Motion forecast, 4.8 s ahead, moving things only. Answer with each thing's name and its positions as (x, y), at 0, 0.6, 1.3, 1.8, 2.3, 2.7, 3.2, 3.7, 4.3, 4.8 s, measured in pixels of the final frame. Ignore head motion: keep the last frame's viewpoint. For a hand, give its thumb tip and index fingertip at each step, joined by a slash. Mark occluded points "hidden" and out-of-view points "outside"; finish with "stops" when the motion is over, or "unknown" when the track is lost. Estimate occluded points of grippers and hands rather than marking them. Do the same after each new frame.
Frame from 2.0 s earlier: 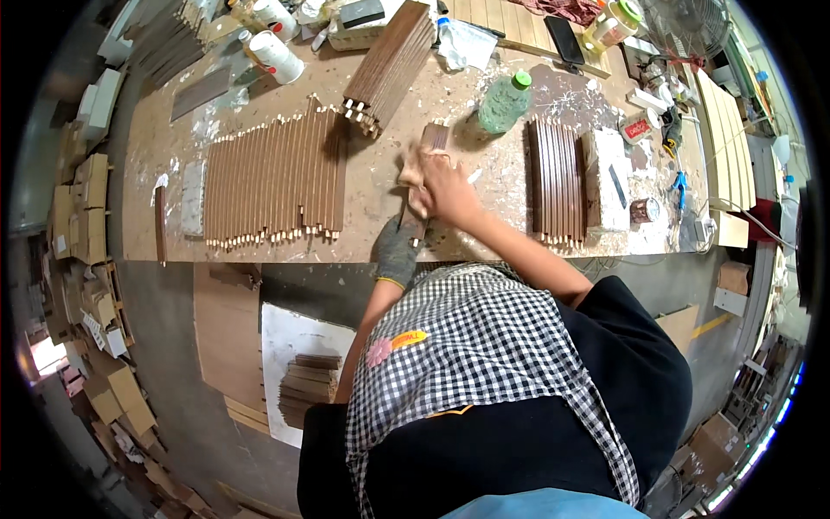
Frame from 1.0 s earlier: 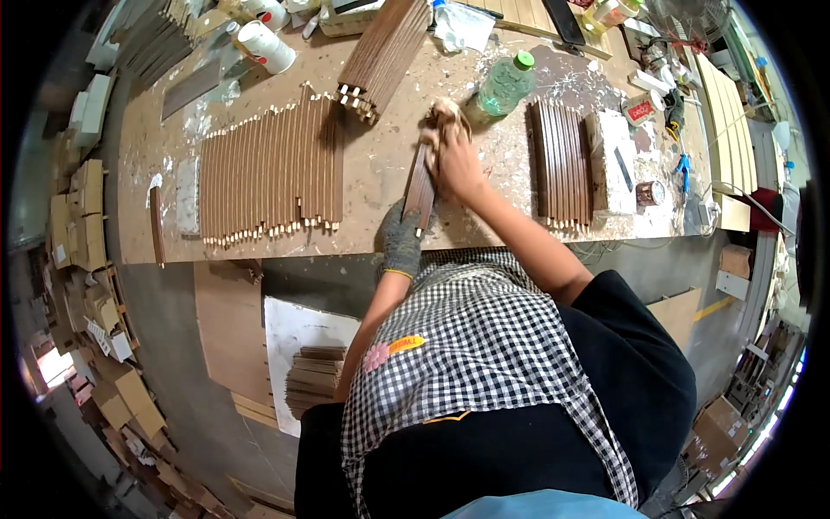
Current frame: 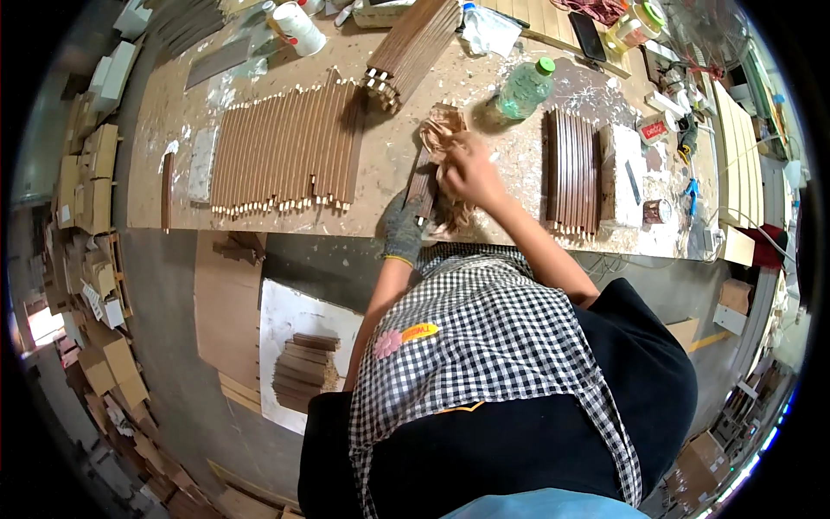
stained tan cloth rag: (444, 134) (444, 147) (469, 109) (423, 182) (432, 150) (451, 199) (423, 211) (436, 130) (461, 134) (461, 134)
brown wooden slat: (427, 173) (426, 167) (426, 158) (427, 151) (425, 159) (427, 154) (428, 172) (436, 171) (399, 5) (411, 18)
left hand: (418, 198)/(419, 188) (419, 200)/(419, 189) (404, 196)/(408, 186) (403, 189)/(411, 180) (403, 185)/(412, 174) (400, 188)/(408, 185) (426, 210)/(439, 214) (422, 232)/(429, 218) (403, 60)/(377, 40) (413, 67)/(375, 31)
right hand: (450, 168)/(450, 148) (448, 138)/(428, 114) (453, 69)/(456, 77) (448, 194)/(429, 169) (460, 179)/(436, 152) (472, 194)/(463, 179) (419, 210)/(407, 190) (454, 111)/(457, 101) (626, 240)/(619, 214) (712, 474)/(692, 453)

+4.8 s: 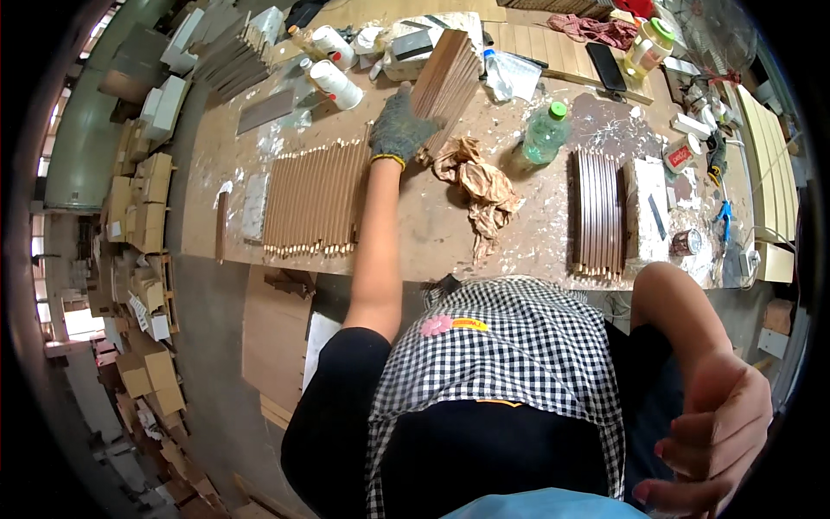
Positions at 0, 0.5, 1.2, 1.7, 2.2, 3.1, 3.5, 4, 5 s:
stained tan cloth rag: (480, 188) (480, 188) (480, 188) (483, 195) (510, 213) (564, 123) (556, 127) (577, 158) (484, 193)
brown wooden slat: (434, 75) (427, 80) (452, 65) (441, 75) (478, 202) (428, 80) (430, 71) (465, 226) (459, 227)
green-capped plastic bottle: (545, 134) (545, 134) (545, 134) (545, 134) (545, 134) (545, 134) (538, 136) (554, 126) (534, 151)
left hand: (440, 123)/(404, 89) (437, 122)/(399, 83) (469, 72)/(437, 48) (463, 129)/(458, 110) (477, 212)/(483, 194) (432, 104)/(399, 83) (439, 124)/(401, 105) (469, 258)/(446, 236) (473, 259)/(446, 231)
right hand: outside/(656, 499) (681, 472)/(645, 473) outside/(687, 505) (489, 166)/(490, 155) (520, 186)/(521, 179) (575, 109)/(577, 89) (555, 120)/(558, 96) (598, 111)/(603, 104) (493, 194)/(498, 172)

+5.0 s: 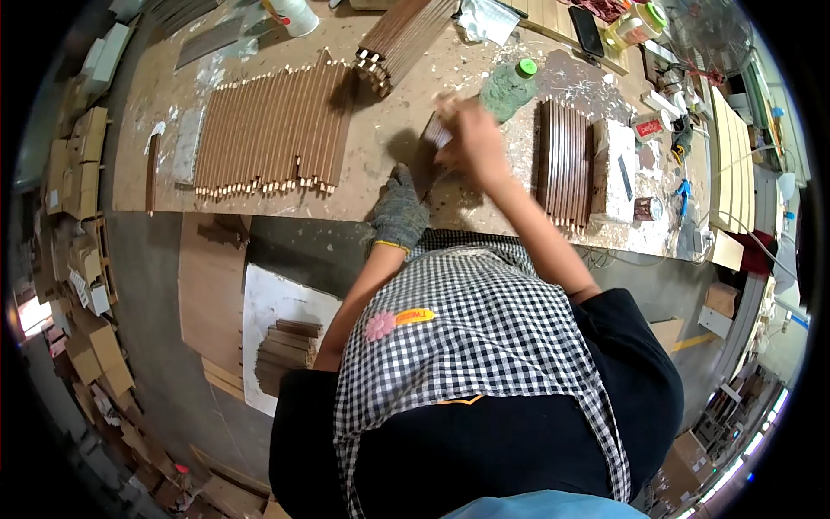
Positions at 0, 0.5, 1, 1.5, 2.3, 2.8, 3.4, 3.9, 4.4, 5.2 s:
stained tan cloth rag: (451, 127) (442, 121) (451, 108) (560, 140) (566, 198) (506, 185) (463, 177) (457, 146) (438, 162) (414, 172)
brown wooden slat: (427, 158) (425, 156) (429, 151) (491, 193) outside (385, 36) stops
brown wooden slat: (344, 130) (344, 130) (344, 130) (344, 130) (344, 123) (344, 119) (353, 164) (431, 173) (443, 156) (429, 154)
left hand: (428, 199)/(399, 167) (430, 197)/(399, 167) (428, 194)/(398, 168) (420, 267)/(431, 213) (402, 33)/outside (351, 179)/(354, 152) (337, 202)/(331, 186) (415, 200)/(417, 185) (423, 200)/(420, 178) (410, 202)/(407, 182)
right hand: (458, 131)/(466, 108) (448, 138)/(442, 117) (453, 118)/(454, 106) (602, 124)/(581, 124) (612, 167)/(586, 152) (537, 132)/(508, 127) (488, 122)/(466, 128) (414, 188)/(408, 161) (413, 220)/(399, 193) (424, 200)/(410, 171)

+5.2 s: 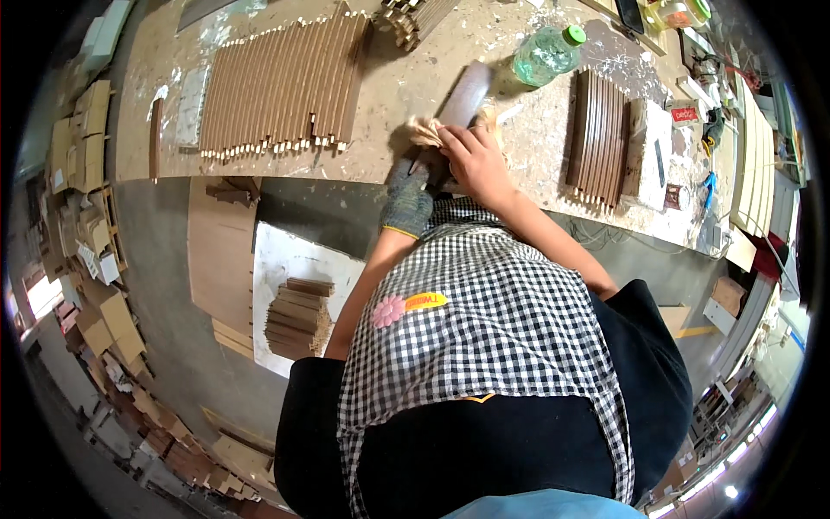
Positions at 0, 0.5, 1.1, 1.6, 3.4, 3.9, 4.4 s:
stained tan cloth rag: (438, 135) (437, 91) (451, 97) (465, 94) (587, 27) (434, 92) (429, 98)
brown wooden slat: (454, 114) (441, 123) (442, 120) (442, 122) (425, 111) (433, 121) (441, 111)
green-capped plastic bottle: (546, 56) (546, 56) (546, 56) (546, 56) (556, 51) (573, 55) (573, 55)
left hand: (432, 165)/(429, 143) (423, 166)/(418, 143) (427, 162)/(423, 142) (421, 164)/(418, 145) (393, 155)/(407, 136) (432, 157)/(426, 142) (431, 155)/(420, 141)
right hand: (447, 164)/(433, 133) (457, 108)/(442, 86) (469, 105)/(447, 82) (489, 118)/(474, 91) (602, 30)/(608, 18) (448, 86)/(435, 74) (443, 88)/(432, 80)

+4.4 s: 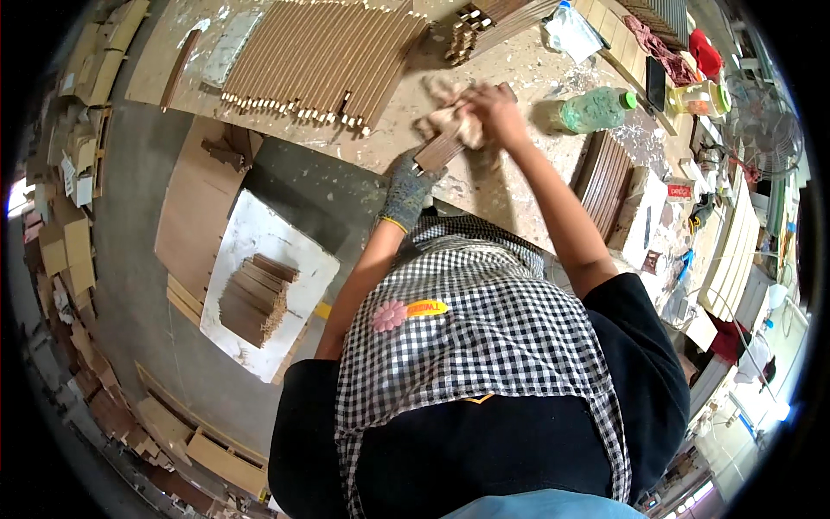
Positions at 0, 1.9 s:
right hand: (470, 109)/(462, 98) (487, 143)/(473, 108)

